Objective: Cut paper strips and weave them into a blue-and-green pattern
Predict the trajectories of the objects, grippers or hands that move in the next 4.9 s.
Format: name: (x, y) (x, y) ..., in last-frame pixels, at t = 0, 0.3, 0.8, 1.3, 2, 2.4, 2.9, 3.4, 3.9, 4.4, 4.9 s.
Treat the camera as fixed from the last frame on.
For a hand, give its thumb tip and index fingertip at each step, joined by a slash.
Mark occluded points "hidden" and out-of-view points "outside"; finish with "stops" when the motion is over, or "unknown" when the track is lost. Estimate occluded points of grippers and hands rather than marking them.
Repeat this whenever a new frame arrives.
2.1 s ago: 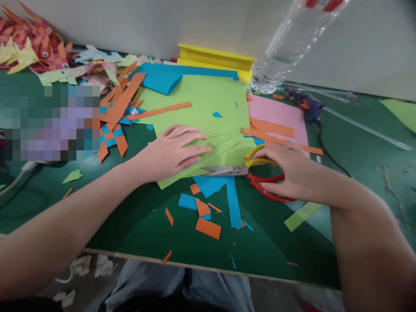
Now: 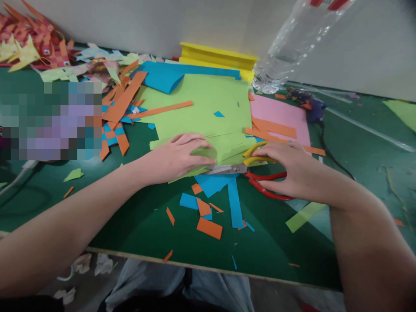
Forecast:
scissors with red and yellow handles: (246, 169) (243, 167) (242, 166) (238, 168) (238, 168) (236, 171) (233, 171) (231, 172) (229, 174) (232, 176) (240, 174)
left hand: (195, 163)/(212, 163) (192, 160)/(214, 158) (191, 159)/(213, 158) (193, 160)/(213, 158) (193, 159)/(213, 158) (192, 160)/(213, 158) (194, 161)/(213, 159) (194, 161)/(214, 158) (192, 160)/(213, 158) (190, 159)/(213, 158) (198, 158)/(212, 153)
right hand: (253, 179)/(249, 161) (250, 177)/(243, 157) (250, 175)/(241, 156) (247, 178)/(239, 159) (248, 177)/(239, 159) (244, 180)/(237, 161) (243, 180)/(236, 162) (239, 181)/(233, 163) (239, 181)/(231, 164) (241, 185)/(236, 168) (248, 187)/(246, 168)

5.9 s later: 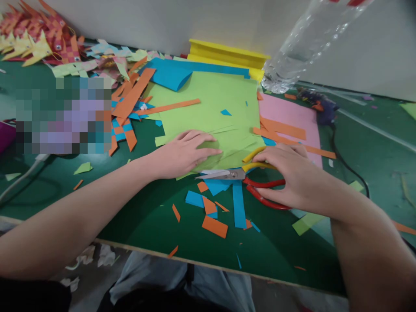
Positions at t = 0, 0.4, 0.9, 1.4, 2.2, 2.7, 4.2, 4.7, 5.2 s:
scissors with red and yellow handles: (245, 174) (244, 176) (234, 175) (229, 172) (223, 173) (222, 173) (284, 130) (284, 132) (285, 137)
left hand: (206, 158)/(218, 153) (205, 157)/(219, 152) (206, 157)/(219, 152) (208, 159)/(220, 152) (204, 159)/(219, 153) (205, 161)/(219, 152) (208, 165)/(212, 152) (203, 160)/(209, 151) (196, 150)/(203, 150)
right hand: (253, 186)/(250, 168) (251, 187)/(248, 170) (243, 185)/(241, 167) (239, 178)/(232, 161) (236, 181)/(227, 164) (235, 180)/(225, 164) (280, 146)/(290, 130) (278, 144)/(289, 134) (277, 141)/(292, 143)

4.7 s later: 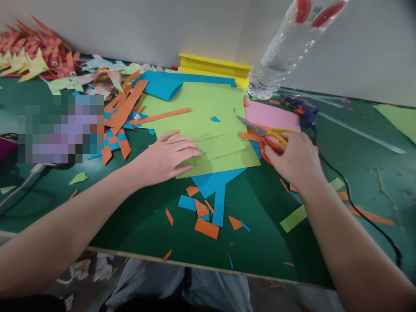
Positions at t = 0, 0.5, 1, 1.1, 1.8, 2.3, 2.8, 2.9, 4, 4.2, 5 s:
scissors with red and yellow handles: (266, 136) (268, 140) (282, 144) stops
light green paper sheet with slits: (213, 156) (213, 154) (212, 155) (212, 154) (213, 149) (213, 149) (213, 148) (213, 148) (212, 142) stops
long blue paper strip: (220, 200) (220, 200) (220, 200) (220, 200) (220, 200) (220, 200) (220, 200) (220, 200) (213, 199) (207, 202) (183, 198)
wide blue paper piece: (211, 182) (211, 182) (211, 182) (211, 182) (212, 176) (211, 175) (212, 173) (218, 167) (215, 155) stops
left hand: (194, 165)/(200, 156) (187, 156)/(194, 156) (196, 178)/(202, 161) (194, 174)/(199, 161) (199, 180)/(205, 168) (200, 192)/(209, 167) (195, 167)/(204, 166) (194, 162)/(202, 163) (198, 155)/(199, 157) stops
right hand: (264, 146)/(274, 137) (263, 144)/(277, 145) (247, 159)/(242, 156) (244, 163)/(238, 161) (232, 178)/(227, 156) (226, 176)/(223, 154) (228, 169)/(223, 156) (239, 161)/(231, 147) (223, 199)/(216, 198) (219, 207)/(211, 201) (214, 199)/(205, 184)

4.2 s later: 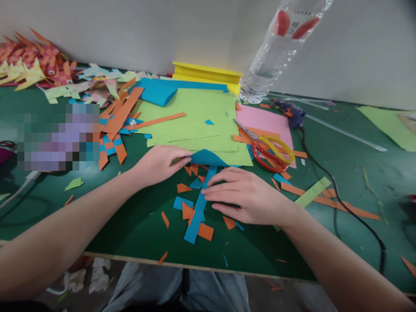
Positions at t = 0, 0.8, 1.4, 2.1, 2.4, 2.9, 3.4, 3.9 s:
long blue paper strip: (202, 203) (178, 200) (182, 211) stops
wide blue paper piece: (208, 158) (207, 159) (208, 160) (207, 171) stops
left hand: (192, 158)/(194, 159) (192, 159)/(194, 158) (191, 160)/(193, 158) (169, 136)/(172, 134) (172, 140)/(172, 136) (185, 162)/(187, 150) (178, 147)/(184, 145) (175, 144)/(181, 141)
right hand: (213, 207)/(205, 202) (208, 200)/(199, 185) (210, 215)/(211, 211) (223, 175)/(218, 170) (218, 184)/(211, 173) (220, 175)/(215, 168) (221, 170)/(217, 150) (218, 186)/(210, 173)

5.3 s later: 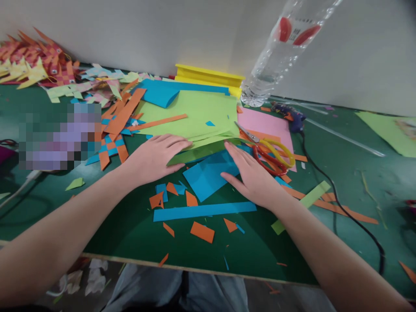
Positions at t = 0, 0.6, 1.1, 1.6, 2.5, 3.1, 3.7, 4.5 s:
light green paper sheet with slits: (205, 142) (206, 138) (211, 129) (212, 130) (207, 139) stops
long blue paper strip: hidden (198, 155) (198, 155) (198, 155) (176, 181) (168, 190) stops
left hand: (185, 163)/(191, 145) (171, 150)/(185, 143) (170, 139)/(181, 130) (171, 137)/(181, 129) (175, 149)/(189, 143) (181, 156)/(191, 157) (178, 158)/(187, 159) (178, 161)/(196, 174)
right hand: (222, 173)/(220, 142) (226, 168)/(226, 139) (223, 171)/(218, 159) (221, 172)/(220, 150) (213, 195)/(204, 169) (218, 178)/(216, 155) (218, 177)/(216, 154) (224, 169)/(223, 154)

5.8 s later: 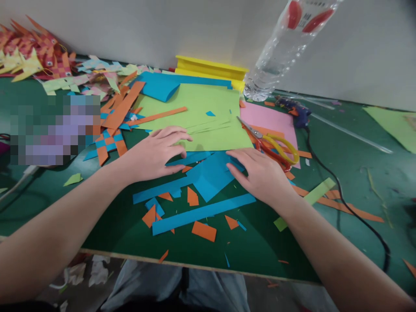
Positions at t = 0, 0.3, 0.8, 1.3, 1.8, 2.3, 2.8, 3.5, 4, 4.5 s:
wide blue paper piece: (213, 176) (213, 176) (212, 181) (208, 171) (207, 168) (205, 165) (207, 168) (206, 169) (207, 169) (209, 172)
left hand: (186, 167)/(181, 161) (185, 166)/(181, 160) (185, 166)/(181, 160) (185, 159)/(181, 159) (186, 157)/(179, 159) (182, 159)/(177, 154) (179, 157)/(173, 154) (179, 153)/(180, 149) (182, 155)/(182, 155) (183, 157)/(184, 153)
right hand: (228, 164)/(226, 154) (224, 171)/(217, 157) (220, 178)/(214, 164) (217, 180)/(211, 160) (223, 172)/(219, 164) (222, 171)/(216, 162) (222, 171)/(218, 162) (218, 181)/(209, 162) stops

